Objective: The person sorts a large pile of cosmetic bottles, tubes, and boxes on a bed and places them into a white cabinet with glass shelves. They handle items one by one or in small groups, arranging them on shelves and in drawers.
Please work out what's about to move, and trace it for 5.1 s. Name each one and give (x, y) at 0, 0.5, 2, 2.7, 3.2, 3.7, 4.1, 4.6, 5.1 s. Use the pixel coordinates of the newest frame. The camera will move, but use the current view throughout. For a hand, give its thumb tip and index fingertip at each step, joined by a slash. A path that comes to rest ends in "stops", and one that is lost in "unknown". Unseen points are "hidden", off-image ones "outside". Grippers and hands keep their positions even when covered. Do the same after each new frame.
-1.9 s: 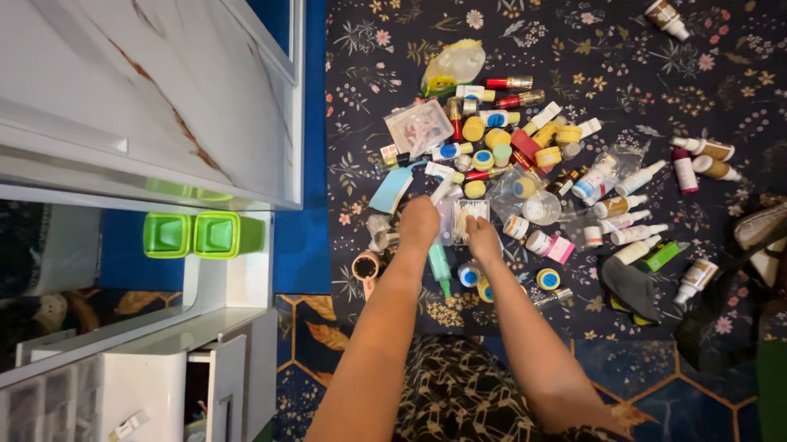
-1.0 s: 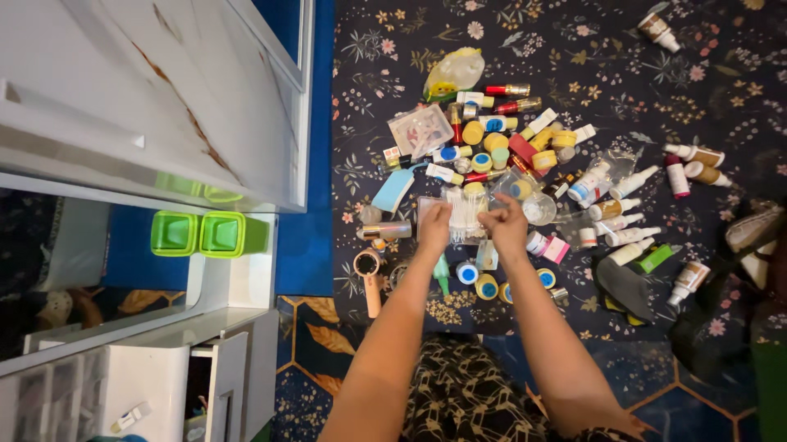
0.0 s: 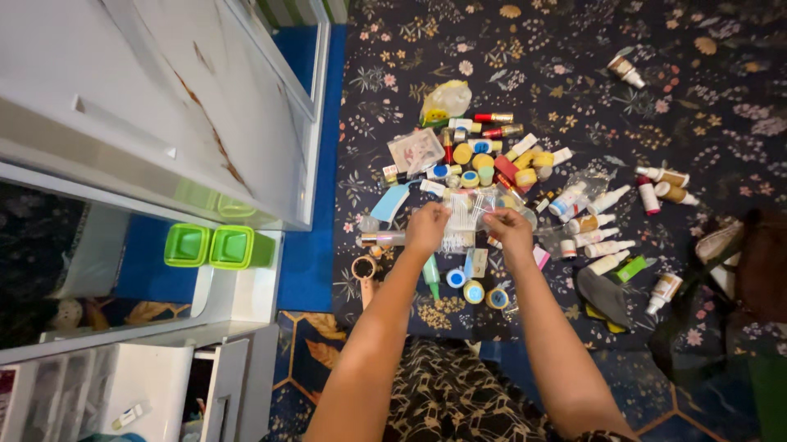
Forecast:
clear plastic cotton swab packet: (467, 211) (472, 194) (474, 189) (471, 203) (469, 209) (467, 205) (462, 209) (460, 212) (456, 212)
left hand: (449, 210)/(443, 210) (449, 197)/(448, 197) (459, 199)/(458, 196) (456, 215)/(450, 214) (457, 218)/(447, 220) (456, 216)/(448, 216) (449, 216)/(447, 213) (449, 209)/(441, 209) (442, 211)/(438, 210)
right hand: (485, 216)/(490, 214) (494, 203)/(502, 192) (489, 206)/(487, 193) (464, 220)/(466, 208) (461, 218)/(462, 213) (465, 209)/(463, 207) (457, 214)/(456, 209) (461, 206)/(459, 203) (455, 206)/(457, 209)

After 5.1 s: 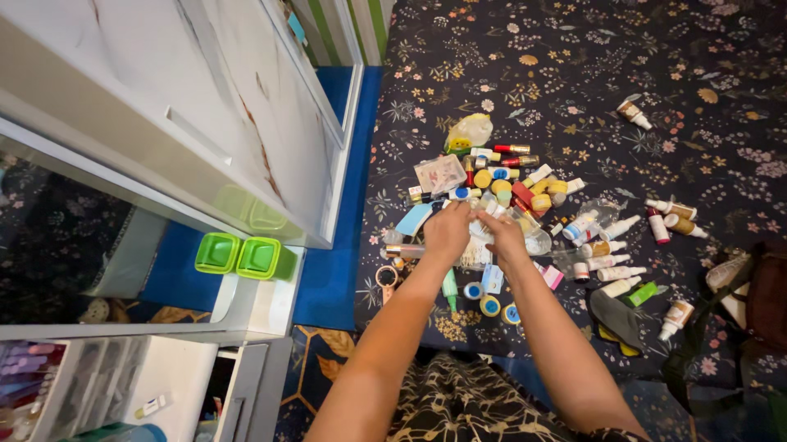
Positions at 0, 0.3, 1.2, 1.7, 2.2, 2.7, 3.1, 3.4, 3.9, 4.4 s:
clear plastic cotton swab packet: (483, 219) (480, 222) (486, 248) (492, 237) (495, 230) (493, 222) (496, 235) (505, 238) (499, 225) (499, 234)
left hand: (472, 214)/(468, 214) (468, 212)/(467, 212) (499, 224)/(509, 218) (492, 205)/(493, 209) (498, 202)/(502, 212) (493, 189)/(498, 197) (502, 202)/(505, 211) (505, 209)/(500, 217) (498, 176)/(512, 194) (501, 185)/(502, 206)
right hand: (483, 214)/(484, 219) (486, 215)/(482, 218) (486, 248)/(492, 250) (493, 232)/(495, 235) (512, 213)/(499, 220) (495, 211)/(497, 215) (505, 217)/(503, 214) (508, 219)/(515, 221) (510, 202)/(516, 213) (511, 208)/(519, 218)

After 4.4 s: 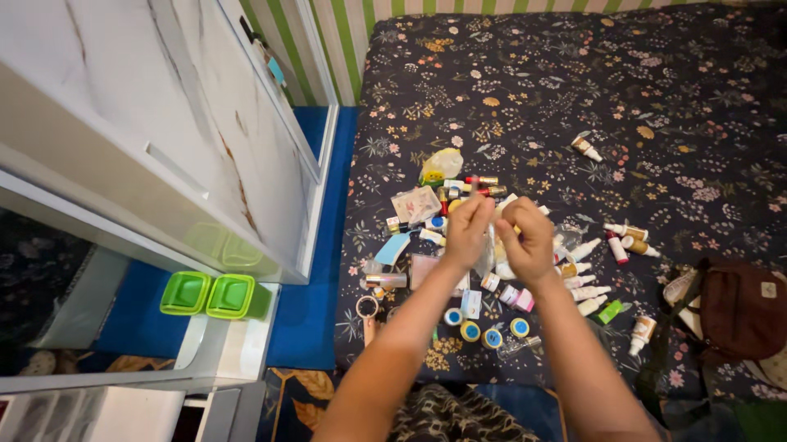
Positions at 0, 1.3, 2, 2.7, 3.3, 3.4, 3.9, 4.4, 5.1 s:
clear plastic cotton swab packet: (487, 243) (484, 235) (472, 241) (461, 237) (474, 225) (473, 229) (455, 247) (458, 244) (549, 245)
cotton swab box with pink lid: (439, 274) (439, 274) (439, 274) (439, 274) (439, 274) (439, 274) (439, 274) (439, 274) (465, 180)
left hand: (487, 199)/(488, 219) (465, 238)/(462, 245) (452, 236)/(451, 241) (458, 240)/(459, 239) (468, 224)/(460, 226) (466, 221)/(459, 225) (432, 238)/(427, 244) (450, 249)/(448, 250) (459, 236)/(435, 229)
right hand: (497, 216)/(505, 226) (506, 223)/(510, 225) (496, 235)/(494, 234) (464, 246)/(460, 238) (471, 226)/(466, 221) (473, 222)/(466, 222) (468, 240)/(465, 246) (471, 241)/(471, 233) (551, 237)/(561, 222)

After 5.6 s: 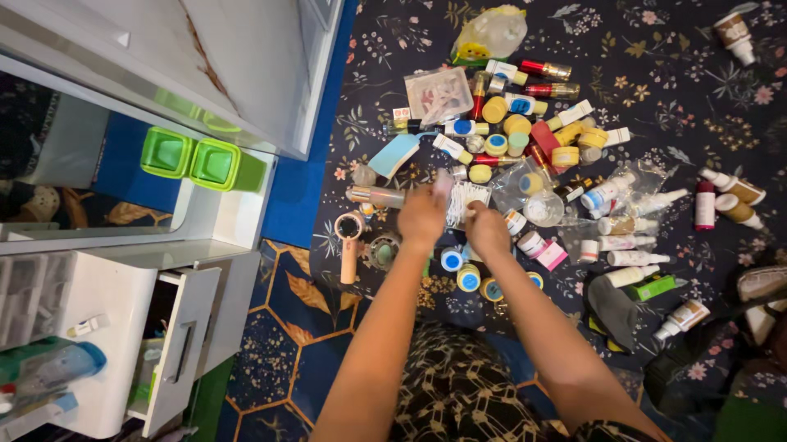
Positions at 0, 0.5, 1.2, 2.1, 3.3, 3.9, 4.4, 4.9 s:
cotton swab box with pink lid: (465, 204) (473, 214) (441, 200) (461, 242) (442, 217) stops
clear plastic box of small items: (439, 95) (439, 95) (439, 95) (485, 110) (481, 253) (494, 246) (467, 245) (477, 247)
left hand: (441, 195)/(431, 191) (476, 221)/(444, 209) (432, 203)/(432, 195) (448, 235)/(432, 220) (475, 264)/(480, 235) (471, 239)/(469, 240) (441, 253)/(451, 242) (413, 254)/(471, 251)
right hand: (470, 217)/(470, 207) (496, 235)/(500, 228) (453, 206)/(458, 207) (449, 138)/(478, 68) (506, 294)/(501, 271) (476, 328)/(473, 318) (449, 312)/(452, 305) (479, 306)/(502, 266)

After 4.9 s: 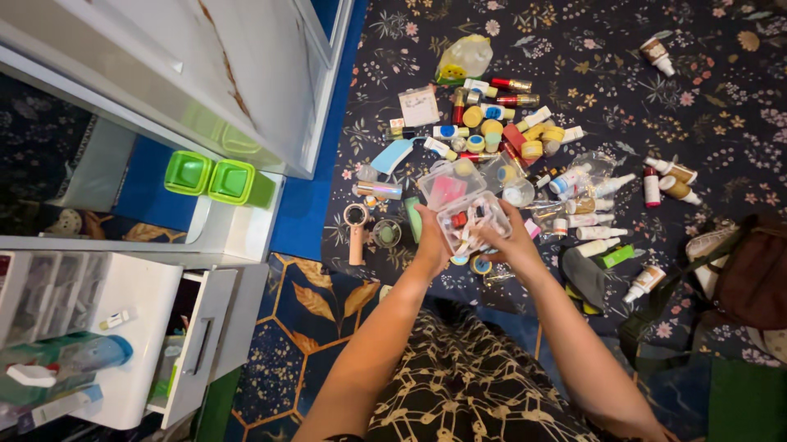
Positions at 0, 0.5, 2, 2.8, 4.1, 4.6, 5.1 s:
cotton swab box with pink lid: (448, 190) (448, 190) (448, 190) (415, 192) outside outside hidden
clear plastic box of small items: (473, 222) (473, 216) (441, 213) (266, 243) outside outside outside
left hand: (418, 202)/(466, 197) (440, 198)/(463, 194) (425, 219)/(433, 210) (269, 266)/(250, 257) outside outside unknown
right hand: (479, 236)/(494, 206) (498, 219)/(489, 190) (466, 204)/(461, 185) (402, 200)/(451, 186) outside outside unknown

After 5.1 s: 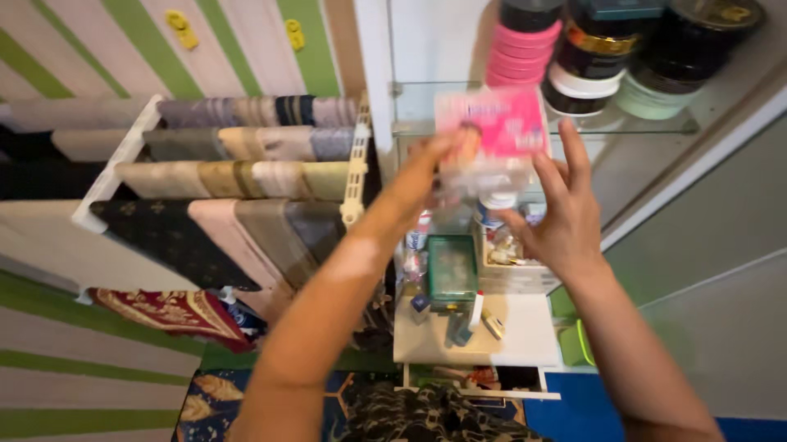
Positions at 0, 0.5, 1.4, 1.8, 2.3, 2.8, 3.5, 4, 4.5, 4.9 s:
cotton swab box with pink lid: (492, 126) (449, 49) (420, 42) (445, 37) (444, 41) (446, 37) (422, 32) (450, 36) (423, 55) (423, 55)
clear plastic box of small items: (487, 178) (443, 95) (410, 91) (435, 88) (443, 91) (443, 91) (408, 75) stops
dark teal square case: (621, 6) (621, 6) (621, 6) (621, 6) (621, 6) (621, 6) (621, 6) (610, 4) (433, 12) (422, 11)
left hand: (457, 138)/(467, 142) (431, 84)/(419, 118) (381, 74)/(374, 79) (432, 54)/(433, 14) (433, 60)/(437, 36) (432, 64)/(437, 26) (409, 41)/(393, 1) (431, 63)/(431, 44) (396, 53)/(395, 40) (388, 55)/(394, 41)
right hand: (496, 212)/(540, 150) (447, 131)/(460, 60) (444, 99)/(455, 49) (511, 127)/(528, 110) (500, 109)/(519, 110) (512, 95)/(523, 97) (585, 95)/(624, 63) (621, 30)/(654, 7) (456, 42)/(469, 7) (446, 17)/outside

